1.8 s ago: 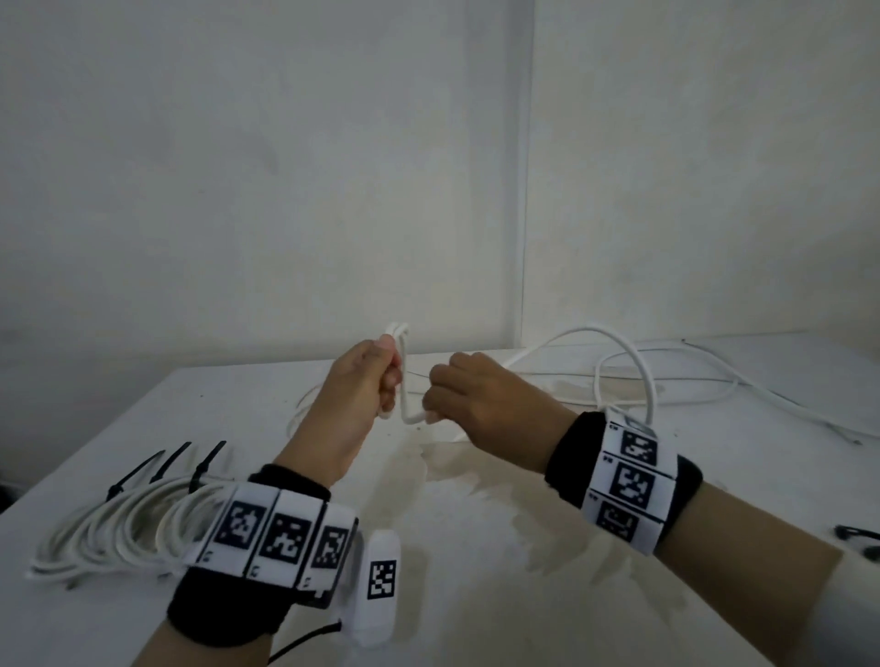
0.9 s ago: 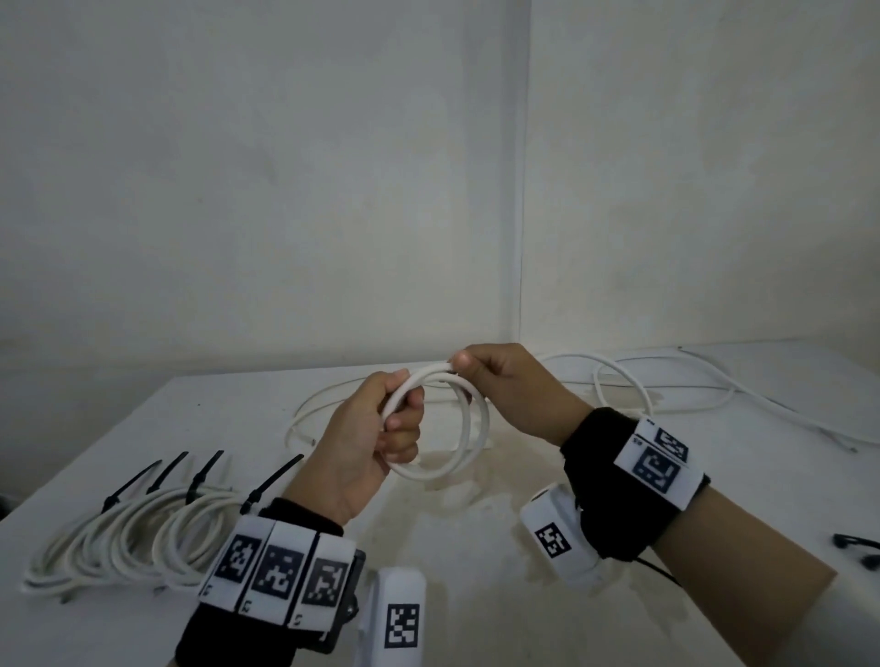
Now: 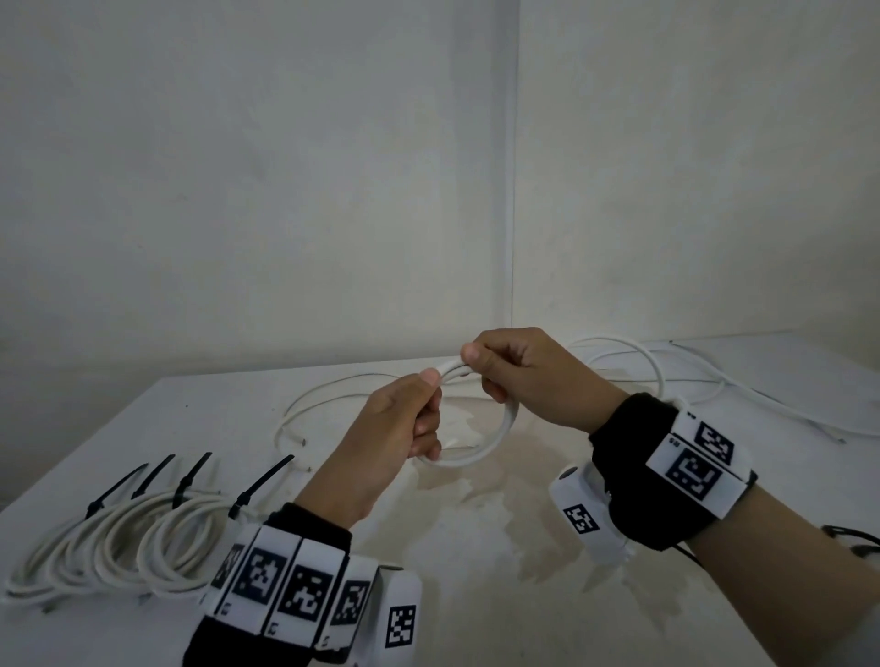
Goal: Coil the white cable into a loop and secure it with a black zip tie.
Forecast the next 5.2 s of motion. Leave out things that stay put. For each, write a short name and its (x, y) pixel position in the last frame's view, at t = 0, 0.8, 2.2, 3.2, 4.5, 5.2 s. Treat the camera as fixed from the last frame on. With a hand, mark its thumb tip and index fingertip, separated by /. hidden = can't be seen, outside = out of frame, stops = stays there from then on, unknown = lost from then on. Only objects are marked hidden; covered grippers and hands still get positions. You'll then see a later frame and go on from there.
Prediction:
white cable: (467, 414) (454, 402) (353, 349) (442, 436) (451, 398) (425, 393)
left hand: (432, 366)/(439, 409) (417, 366)/(435, 399) (314, 330)/(327, 353) (420, 374)/(424, 419) (396, 354)/(422, 396) (375, 353)/(383, 390)
right hand: (459, 343)/(475, 383) (486, 349)/(479, 377) (439, 434)/(446, 442) (444, 363)/(447, 372) (464, 342)/(451, 363) (475, 357)/(460, 378)

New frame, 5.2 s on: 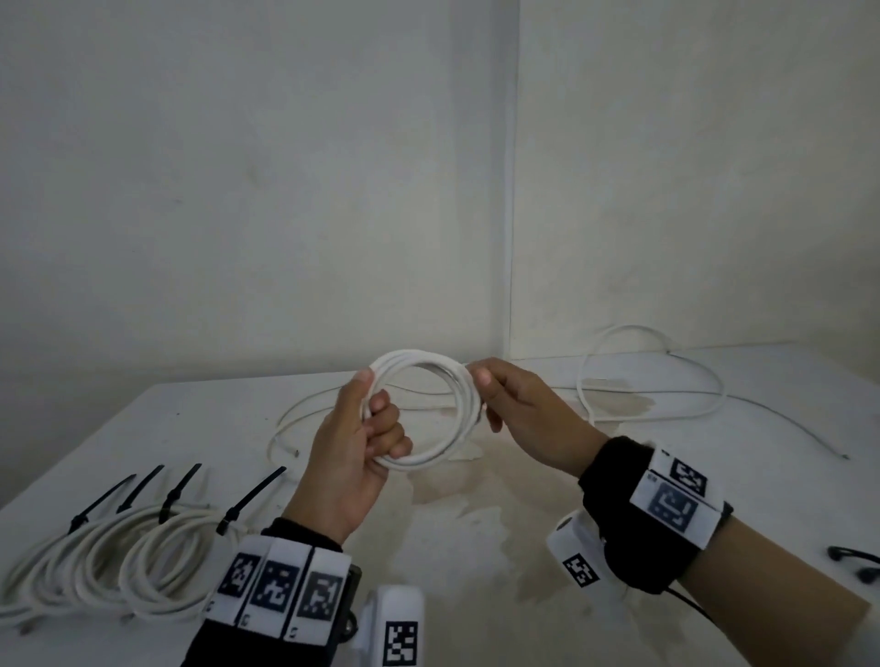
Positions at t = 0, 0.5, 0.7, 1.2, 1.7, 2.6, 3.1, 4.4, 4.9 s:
white cable: (421, 408) (327, 378) (341, 382) (431, 426) (454, 464) (457, 421) (459, 433) (339, 387) (449, 469)
left hand: (370, 366)/(377, 405) (273, 349)/(287, 384) (302, 354)/(315, 390) (416, 397)/(431, 434) (427, 401)/(435, 449) (397, 387)/(428, 421) (408, 382)/(423, 429) (296, 355)/(315, 391) (419, 402)/(448, 451)
right hand: (472, 371)/(457, 392) (490, 425)/(485, 423) (454, 444)/(458, 449) (419, 439)/(425, 428) (433, 402)/(426, 401) (467, 366)/(466, 392) (469, 381)/(466, 400) (414, 489)/(402, 485) (419, 432)/(427, 422)

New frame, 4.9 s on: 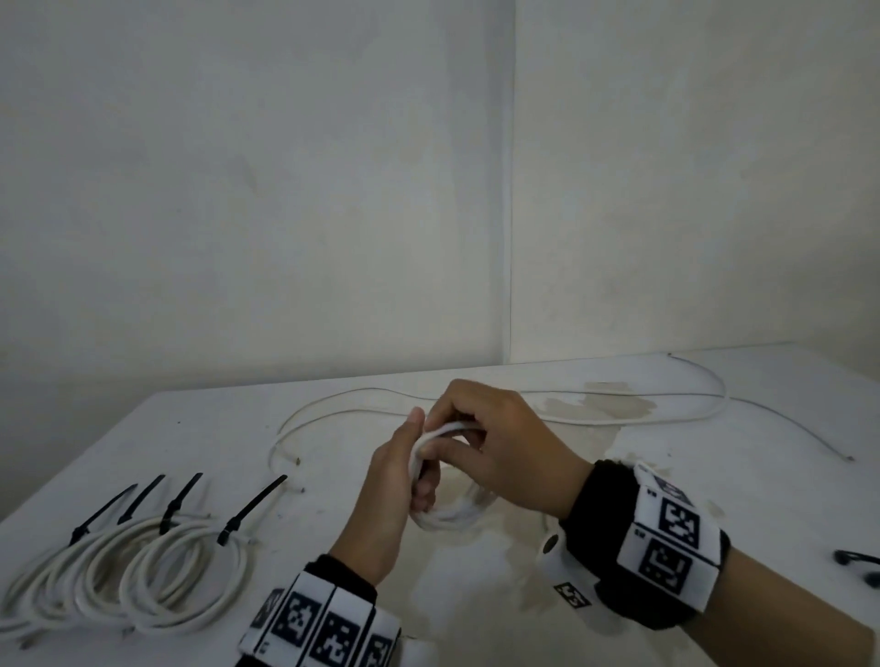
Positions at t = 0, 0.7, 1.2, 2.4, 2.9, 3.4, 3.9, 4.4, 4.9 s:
white cable: (451, 477) (470, 491) (456, 469) (479, 473) (442, 455) (431, 449) (463, 456) (474, 492) (481, 473)
left hand: (420, 410)/(450, 459) (433, 414)/(431, 476) (412, 399)/(413, 457) (438, 401)/(459, 449) (393, 393)/(401, 445) (369, 391)/(395, 448) (389, 427)/(436, 455) (444, 403)/(438, 477) (447, 421)/(445, 485)
right hand: (420, 440)/(428, 430) (463, 397)/(461, 394) (446, 438)/(450, 437) (462, 467)/(441, 441) (464, 448)/(464, 419) (454, 415)/(443, 422) (479, 402)/(469, 414) (457, 423)/(452, 424) (501, 384)/(497, 429)

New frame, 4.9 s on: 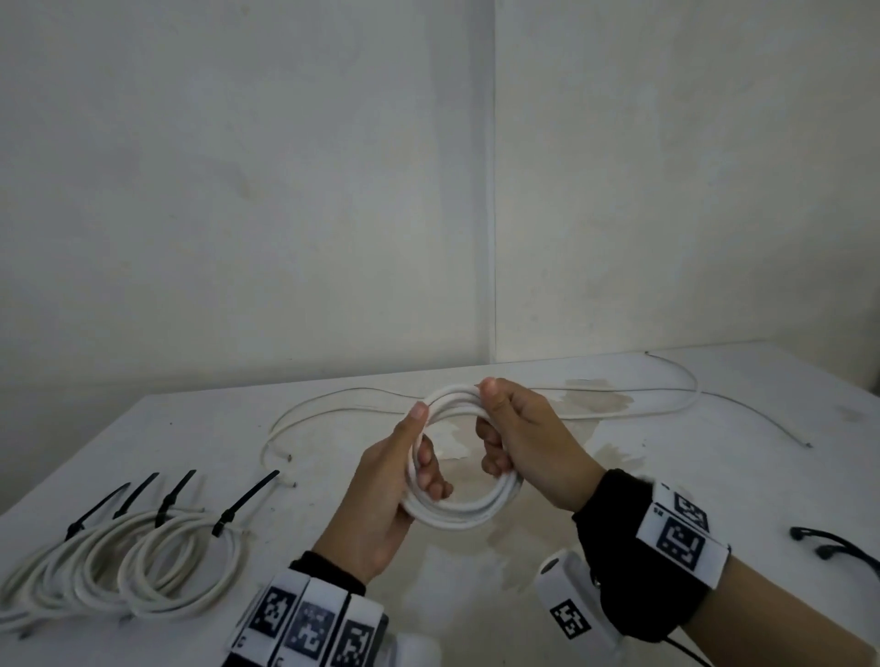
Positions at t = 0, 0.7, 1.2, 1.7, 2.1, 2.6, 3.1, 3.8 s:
white cable: (462, 457) (472, 477) (487, 492) (498, 482) (544, 488) (621, 497) (664, 508) (640, 500)
black zip tie: (846, 542) (846, 542) (846, 542) (846, 542) (846, 542) (846, 542) outside (861, 564)
black zip tie: (855, 553) (855, 553) (855, 553) (855, 553) (855, 553) (855, 553) (855, 553) outside
left hand: (430, 408)/(428, 467) (432, 405)/(428, 470) (468, 414)/(463, 465) (462, 406)/(480, 463) (512, 416)/(516, 460) (584, 421)/(597, 462) (624, 432)/(631, 480) (605, 430)/(610, 476)
right hand: (480, 374)/(478, 416) (485, 386)/(469, 429) (478, 411)/(460, 430) (501, 406)/(473, 416) (543, 404)/(511, 413) (668, 407)/(631, 411) (851, 540)/(874, 539) (809, 545)/(805, 527)

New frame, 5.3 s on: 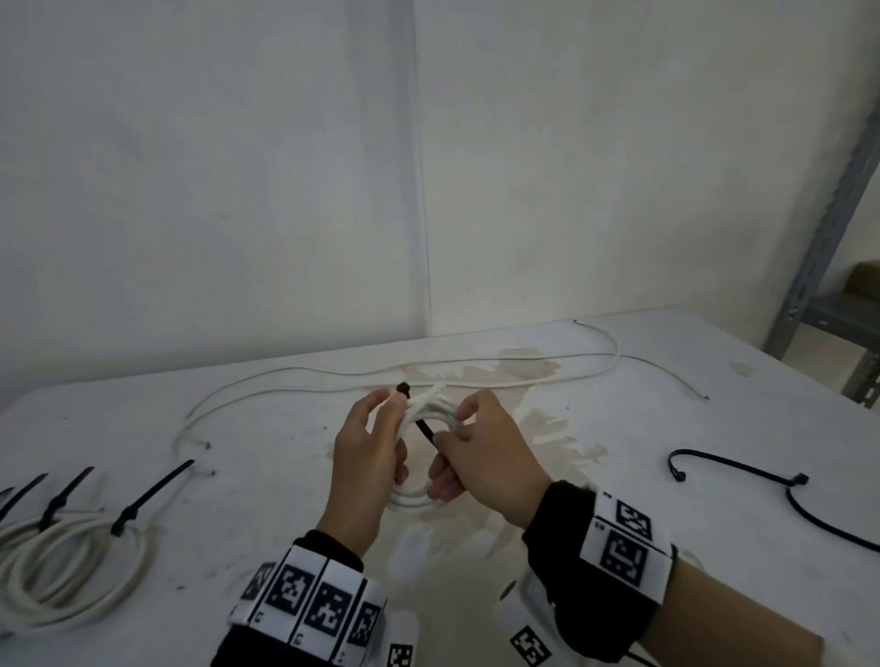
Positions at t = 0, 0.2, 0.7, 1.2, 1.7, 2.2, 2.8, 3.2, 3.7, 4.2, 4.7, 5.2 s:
white cable: (426, 454) (424, 456) (424, 466) (430, 474) (439, 472) (440, 477) (440, 479) (424, 478) (399, 469) (404, 470) (408, 475) (423, 475)
black zip tie: (424, 428) (408, 424) (416, 418) (421, 426) (431, 424) (435, 433) (436, 435) (427, 438) (381, 410) (391, 417) (409, 429) (427, 396)
left hand: (396, 395)/(407, 392) (396, 394)/(422, 397) (397, 396)/(423, 412) (397, 398)/(417, 426) (403, 385)/(435, 420) (406, 388)/(437, 430) (403, 388)/(436, 430) (408, 389)/(439, 421) (373, 389)/(396, 430) (384, 394)/(410, 402) (406, 405)/(412, 400) (428, 410)/(437, 418)
right hand: (439, 431)/(451, 418) (420, 423)/(439, 416) (412, 423)/(398, 416) (424, 397)/(410, 406) (424, 412)/(418, 407) (425, 411)/(423, 410) (426, 418)/(427, 424) (411, 405)/(441, 403) (385, 426)/(421, 415) (397, 432)/(441, 428) (400, 378)/(395, 399) (426, 331)/(425, 354)

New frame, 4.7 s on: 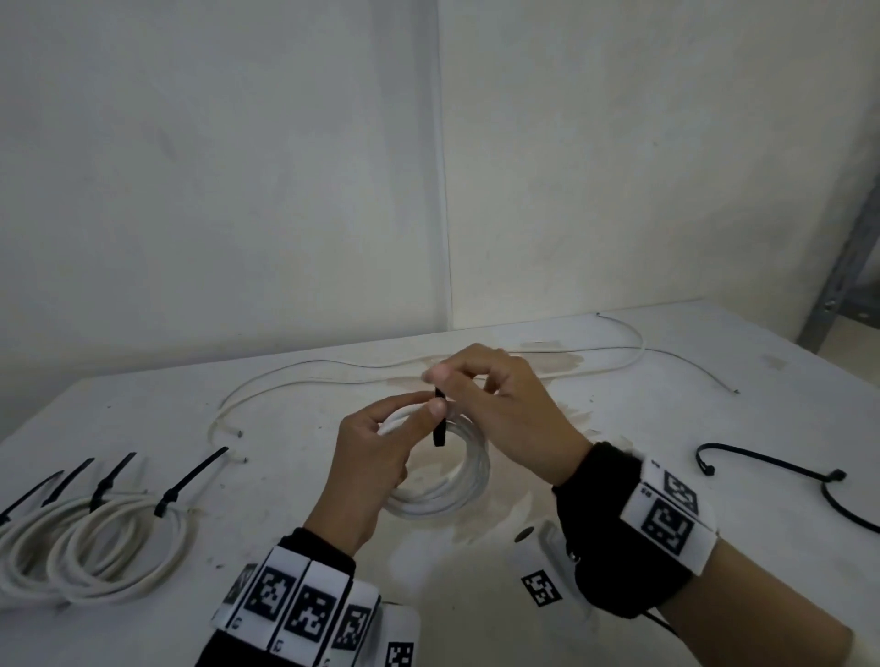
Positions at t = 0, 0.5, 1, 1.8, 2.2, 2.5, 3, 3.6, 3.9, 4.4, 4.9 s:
white cable: (436, 462) (451, 462) (447, 469) (441, 467) (413, 460) (407, 460) (405, 451) (377, 451) (348, 464) (241, 505) (186, 538)
black zip tie: (440, 417) (459, 384) (451, 374) (454, 370) (406, 359) (396, 363) (390, 354) (372, 353) (349, 370) (242, 420) (190, 459)
left hand: (434, 395)/(439, 390) (455, 400)/(464, 407) (444, 398)/(457, 404) (447, 392)/(456, 406) (402, 372)/(408, 398) (352, 388)/(390, 432) (348, 387)/(387, 428) (338, 412)/(346, 408) (317, 433)/(322, 411) (203, 471)/(213, 469) (153, 519)/(143, 507)
right hand: (429, 368)/(424, 388) (454, 322)/(453, 345) (432, 357)/(453, 386) (438, 347)/(452, 380) (427, 383)/(410, 425) (422, 377)/(420, 424) (419, 371)/(405, 410) (397, 379)/(373, 363) (370, 400)/(362, 352) (277, 446)/(295, 389) (313, 427)/(327, 401)

